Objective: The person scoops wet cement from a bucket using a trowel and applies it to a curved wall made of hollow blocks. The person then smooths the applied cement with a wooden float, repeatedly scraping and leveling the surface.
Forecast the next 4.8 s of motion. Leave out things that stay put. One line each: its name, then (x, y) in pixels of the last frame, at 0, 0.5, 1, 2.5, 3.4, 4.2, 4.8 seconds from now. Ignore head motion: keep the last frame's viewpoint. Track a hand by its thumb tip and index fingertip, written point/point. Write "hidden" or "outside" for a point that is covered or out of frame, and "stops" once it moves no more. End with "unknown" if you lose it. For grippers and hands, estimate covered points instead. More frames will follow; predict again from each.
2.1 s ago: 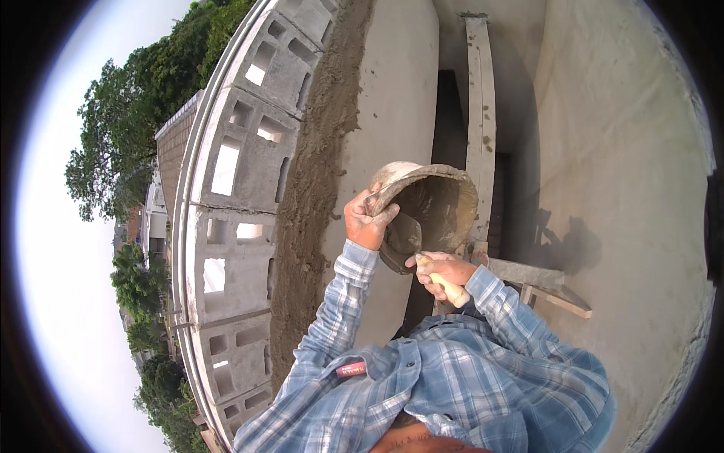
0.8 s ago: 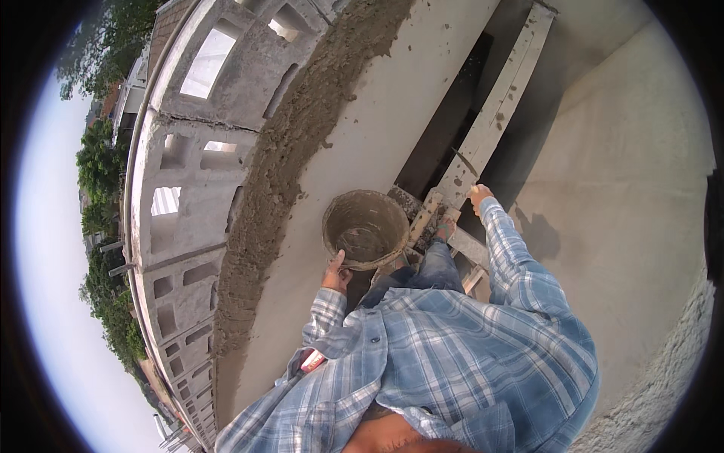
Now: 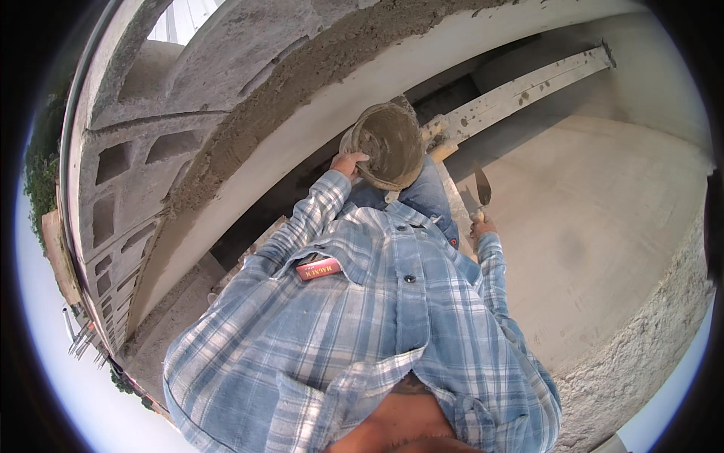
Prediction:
cement-stained bucket: (385, 146) (335, 181) (302, 245) (289, 236) (268, 238) hidden hidden
metal trowel with wooden handle: (483, 193) (474, 142) (425, 87) hidden (446, 160) (252, 306) (171, 408)
left hand: (365, 158)/(363, 155) (339, 184)/(334, 188) (309, 244)/(313, 248) (299, 212)/(302, 218) (320, 250)/(326, 248) (335, 291)/(334, 293) (177, 397)/(174, 385)
right hand: (470, 217)/(472, 219) (481, 165)/(485, 165) (444, 108)/(449, 105) (484, 176)/(494, 170) (460, 169)/(469, 161) (271, 293)/(257, 282) (113, 389)/(91, 379)

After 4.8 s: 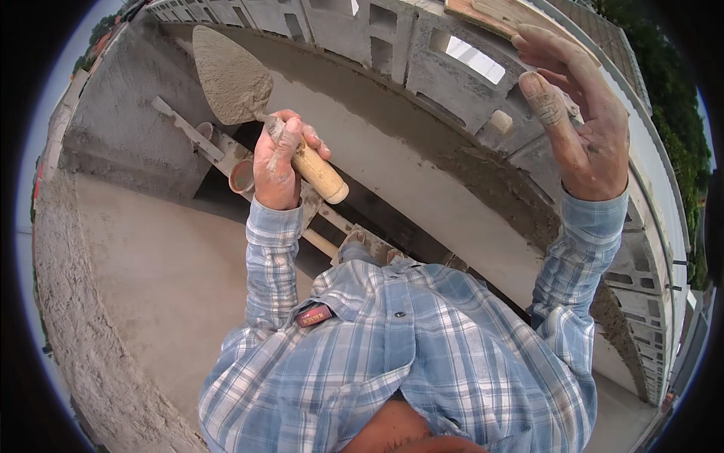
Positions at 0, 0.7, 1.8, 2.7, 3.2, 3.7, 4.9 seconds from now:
metal trowel with wooden handle: (251, 100) outside hidden outside outside outside outside
wooden plastering float: (509, 20) (650, 81) (525, 330) (445, 120) (519, 191) (518, 200) (561, 239)
left hand: (292, 121)/(303, 117) outside outside outside outside outside outside
right hand: (514, 90)/(517, 43) (673, 85)/(660, 72) (524, 329)/(530, 331) (430, 125)/(441, 138) (507, 192)/(515, 212) (505, 197)/(511, 212) (544, 234)/(550, 250)

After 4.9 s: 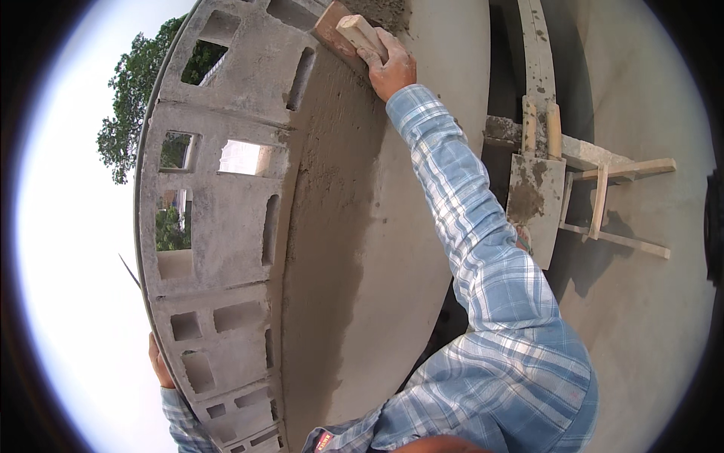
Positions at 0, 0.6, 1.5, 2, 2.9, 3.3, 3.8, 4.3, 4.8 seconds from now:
metal trowel with wooden handle: (132, 275) (126, 300) (144, 271) (142, 273) (115, 164) (167, 44) (161, 61) (159, 62) (166, 66)
wooden plastering float: (351, 37) (324, 143) (363, 95) (322, 333) (348, 40) (340, 66) (347, 60) (350, 52) (363, 42)
left hand: (164, 344)/(168, 336) (164, 370)/(164, 359) (159, 320)/(165, 314) (157, 317)/(162, 312) (115, 196)/(122, 198) (163, 71)/(164, 82) (158, 91)/(169, 94) (157, 95)/(169, 99) (167, 94)/(177, 101)
right hand: (363, 59)/(376, 41) (341, 138)/(347, 115) (361, 88)/(381, 66) (335, 333)/(334, 319) (363, 54)/(373, 35) (355, 77)/(359, 58) (363, 59)/(365, 42) (364, 59)/(370, 42) (376, 44)/(382, 30)

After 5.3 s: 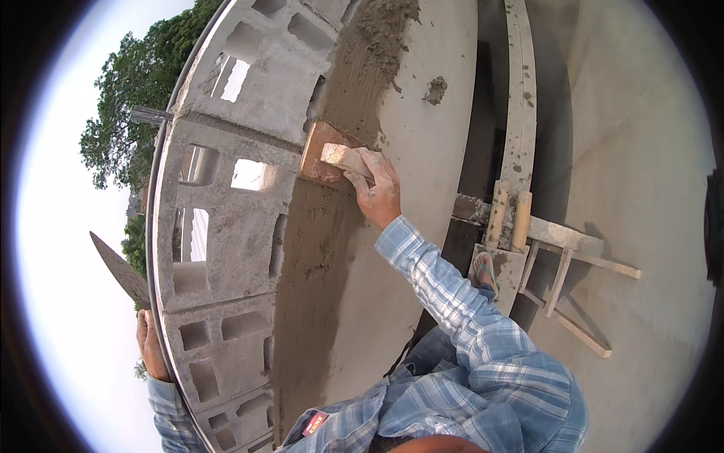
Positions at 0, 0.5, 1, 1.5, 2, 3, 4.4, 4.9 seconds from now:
metal trowel with wooden handle: (127, 279) (128, 288) (123, 311) (125, 308) (124, 277) (107, 150) (120, 163) (126, 151)
wooden plastering float: (336, 157) (348, 115) (346, 116) (355, 108) (421, 117) (340, 111) (386, 26) outside
left hand: (146, 311)/(158, 317) (154, 319)/(160, 303) (148, 336)/(156, 330) (149, 334)/(157, 327) (145, 313)/(156, 302) (125, 180)/(137, 197) (137, 186)/(152, 192) (141, 181)/(158, 190)
right hand: (350, 161)/(361, 137) (360, 121)/(373, 100) (356, 128)/(367, 110) (365, 125)/(379, 108) (423, 107)/(438, 117) (353, 124)/(362, 105) (390, 48)/(400, 34) outside

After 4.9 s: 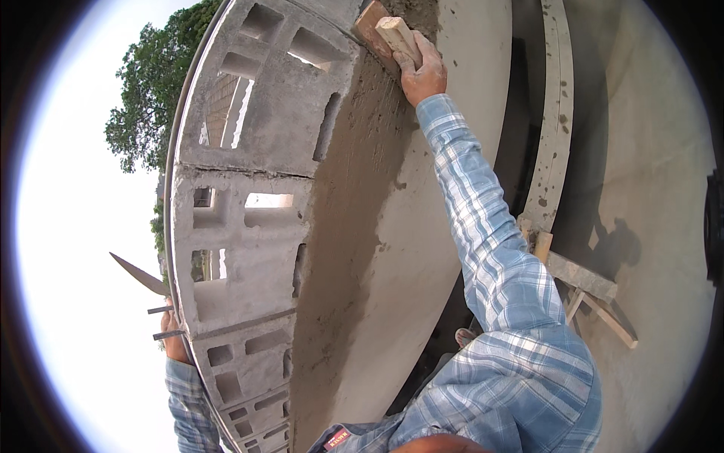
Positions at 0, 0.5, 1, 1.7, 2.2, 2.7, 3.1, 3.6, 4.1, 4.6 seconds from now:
metal trowel with wooden handle: (146, 280) (149, 285) (152, 291) (143, 295) (143, 292) (145, 300) (141, 294) (136, 288) (152, 301) (149, 294)
wooden plastering float: (386, 39) (386, 35) (380, 31) (351, 191) (372, 119) (385, 35) (416, 7) (430, 22) (364, 126) (397, 44)
left hand: (168, 306)/(184, 304) (173, 318)/(183, 314) (180, 323)/(185, 317) (176, 327)/(181, 322) (177, 320)/(182, 314) (182, 324)/(186, 319) (180, 318)/(184, 312) (177, 320)/(181, 313) (190, 327)/(193, 321) (186, 332)/(188, 324)
right hand: (393, 65)/(407, 45) (396, 58)/(408, 41) (392, 54)/(402, 35) (370, 189)/(375, 167) (385, 131)/(394, 112) (399, 50)/(409, 31) (419, 3)/outside (428, 4)/outside (384, 115)/(387, 92) (402, 52)/(413, 34)

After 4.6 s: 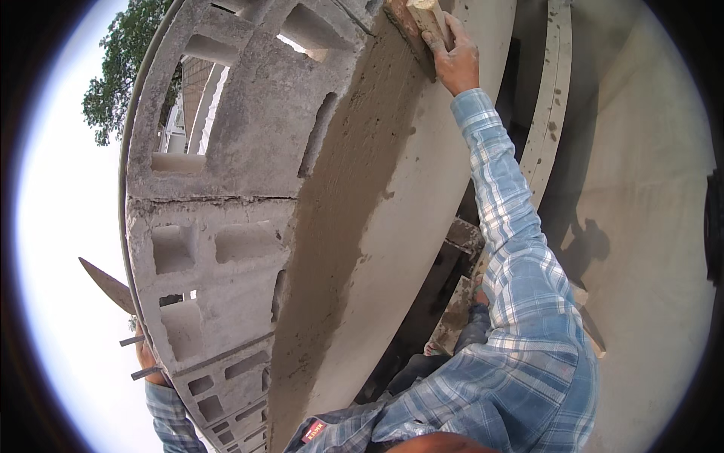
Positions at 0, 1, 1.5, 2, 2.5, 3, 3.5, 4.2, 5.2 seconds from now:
metal trowel with wooden handle: (114, 291) (116, 254) (118, 254) (63, 191) (110, 73) (99, 87) (94, 84) (100, 95) (91, 95)
wooden plastering float: (415, 28) (523, 406) (518, 183) (401, 39) outside outside outside outside outside
left hand: (155, 332)/(156, 321) (142, 282)/(148, 267) (152, 287)/(161, 280) (76, 199)/(90, 206) (129, 93)/(139, 103) (128, 102)/(137, 100) (125, 108)/(137, 98) (128, 117)/(137, 107) (123, 118)/(136, 110)
right hand: (420, 39)/(435, 21) (536, 393)/(541, 395) (518, 189)/(533, 175) (414, 55)/(427, 36) outside outside outside outside outside

